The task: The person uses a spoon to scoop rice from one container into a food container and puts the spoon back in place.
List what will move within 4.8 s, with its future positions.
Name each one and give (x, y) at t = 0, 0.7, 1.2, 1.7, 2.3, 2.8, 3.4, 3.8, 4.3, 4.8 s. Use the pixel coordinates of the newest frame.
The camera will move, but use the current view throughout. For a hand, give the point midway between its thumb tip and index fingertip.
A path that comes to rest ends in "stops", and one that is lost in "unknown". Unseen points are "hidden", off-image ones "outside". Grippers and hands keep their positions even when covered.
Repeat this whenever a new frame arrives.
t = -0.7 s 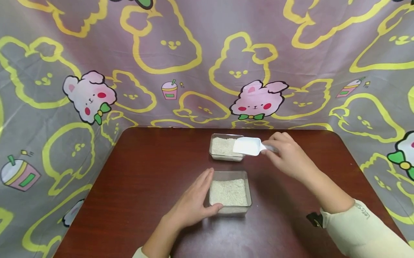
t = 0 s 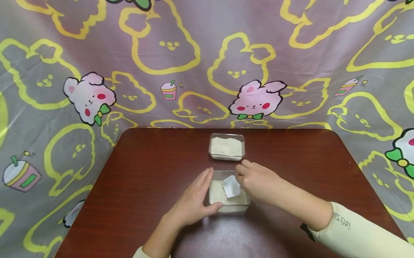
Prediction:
white plastic scoop: (232, 186) (223, 190) (227, 189) (236, 185) (238, 179) (241, 167) (243, 143) stops
right hand: (243, 181) (230, 191) (238, 190) (247, 186) (251, 181) (255, 169) (255, 146) (256, 146) (254, 145) (255, 142)

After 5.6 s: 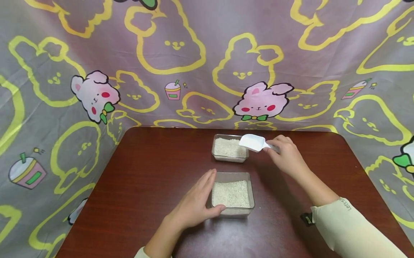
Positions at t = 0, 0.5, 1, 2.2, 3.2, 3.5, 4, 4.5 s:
white plastic scoop: (255, 143) (249, 166) (234, 191) (229, 192) (243, 178) (244, 169) (245, 140) (241, 139)
right hand: (266, 147) (263, 169) (245, 187) (240, 193) (256, 180) (258, 171) (257, 144) (250, 142)

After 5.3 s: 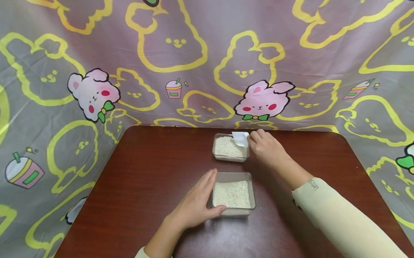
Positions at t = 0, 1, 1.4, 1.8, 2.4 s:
white plastic scoop: (241, 138) (241, 185) (231, 190) (227, 192) (227, 192)
right hand: (251, 137) (253, 185) (243, 192) (237, 193) (236, 191)

